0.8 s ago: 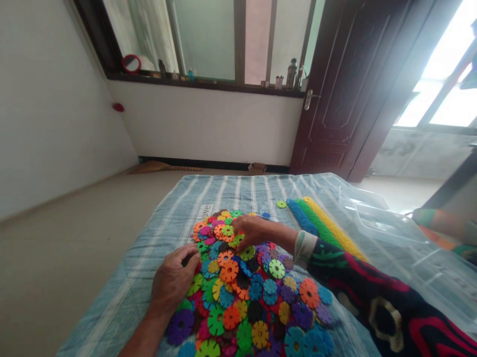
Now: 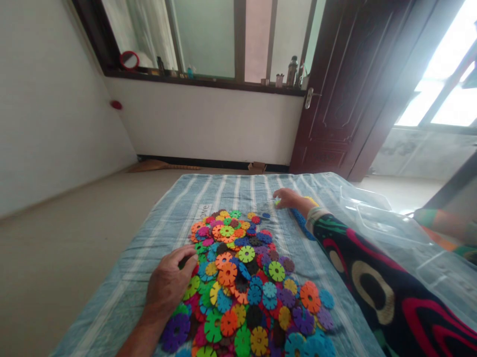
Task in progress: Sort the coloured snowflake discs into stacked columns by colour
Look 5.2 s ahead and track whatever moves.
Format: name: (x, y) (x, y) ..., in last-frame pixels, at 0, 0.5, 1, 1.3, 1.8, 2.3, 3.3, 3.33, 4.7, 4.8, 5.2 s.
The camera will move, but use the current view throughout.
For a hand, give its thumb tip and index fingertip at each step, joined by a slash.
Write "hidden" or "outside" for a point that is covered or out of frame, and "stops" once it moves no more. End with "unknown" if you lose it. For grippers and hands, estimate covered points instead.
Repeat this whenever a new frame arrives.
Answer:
lime green snowflake disc: (227, 231) (227, 231) (227, 231) (227, 231) (227, 231) (224, 232) (278, 201) (278, 201) (282, 204) stops
right hand: (278, 208)/(273, 198) (281, 209)/(274, 203) (282, 209)/(275, 202) (283, 208)/(275, 204) (236, 227)/(228, 222) (229, 235)/(215, 233) (282, 204)/(274, 197) (282, 205)/(274, 197) (274, 214)/(264, 208) (262, 227)/(254, 221) (248, 265)/(251, 252)

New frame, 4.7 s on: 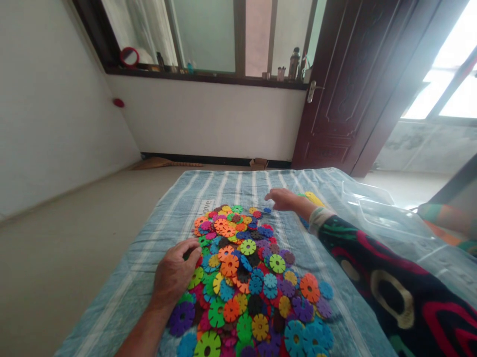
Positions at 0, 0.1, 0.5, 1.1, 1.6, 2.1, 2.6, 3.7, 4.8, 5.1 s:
lime green snowflake disc: (248, 247) (248, 247) (247, 244) (284, 198) (287, 201) (286, 201) (284, 201) stops
right hand: (275, 209)/(265, 204) (263, 221)/(255, 215) (249, 257)/(252, 245) (285, 197)/(282, 200) (283, 197)/(285, 195) (285, 198)/(286, 195) (289, 205)/(283, 200) (284, 204)/(276, 198) (285, 220)/(277, 217) (281, 270)/(275, 260)

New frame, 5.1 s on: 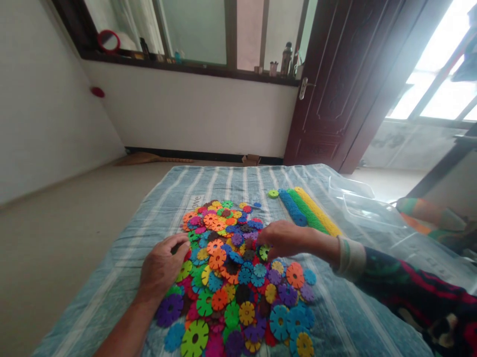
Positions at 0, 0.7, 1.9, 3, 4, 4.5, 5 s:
lime green snowflake disc: (265, 252) (263, 253) (269, 261) (275, 196) stops
right hand: (269, 262)/(263, 253) (266, 263)/(266, 251) (273, 262)/(273, 257) (279, 193)/(275, 193) (277, 200)/(272, 197) (278, 196)/(273, 197) (280, 193)/(274, 193)

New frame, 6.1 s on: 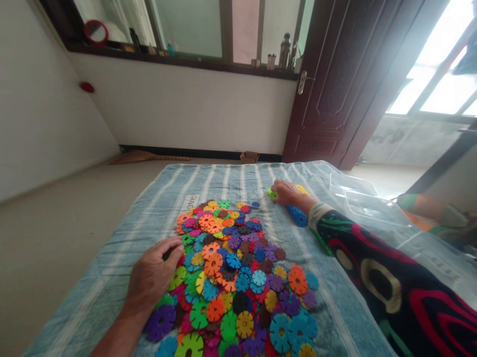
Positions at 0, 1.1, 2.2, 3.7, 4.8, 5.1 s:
right hand: (276, 198)/(273, 196) (280, 194)/(276, 186) (277, 198)/(277, 195) (285, 209)/(281, 207) (223, 239)/(225, 244) (221, 241)/(224, 239)

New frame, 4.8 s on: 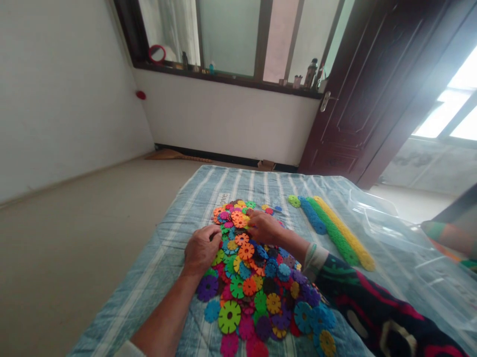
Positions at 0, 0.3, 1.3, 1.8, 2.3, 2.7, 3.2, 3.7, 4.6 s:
lime green snowflake disc: hidden hidden (265, 228) (281, 210) (296, 202) (295, 201) stops
right hand: (251, 230)/(252, 235) (249, 232)/(251, 231) (266, 225)/(263, 227) (282, 207)/(280, 209) (298, 198)/(294, 200) (300, 201)/(295, 198) (297, 205)/(295, 201) (298, 204)/(295, 200) (298, 203)/(295, 194)

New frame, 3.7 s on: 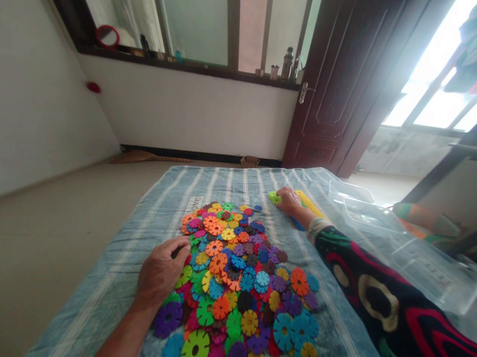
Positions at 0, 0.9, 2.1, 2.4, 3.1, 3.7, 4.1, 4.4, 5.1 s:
lime green snowflake disc: (183, 276) (183, 276) (183, 276) (183, 276) (202, 253) (216, 235) (278, 199) (276, 199) (280, 198)
right hand: (279, 203)/(277, 198) (279, 202)/(276, 192) (260, 235)/(256, 233) (221, 259)/(222, 261) (178, 287)/(184, 282) (225, 229)/(225, 236) (282, 195)/(282, 202) (281, 194)/(281, 201) (293, 245)/(291, 253)

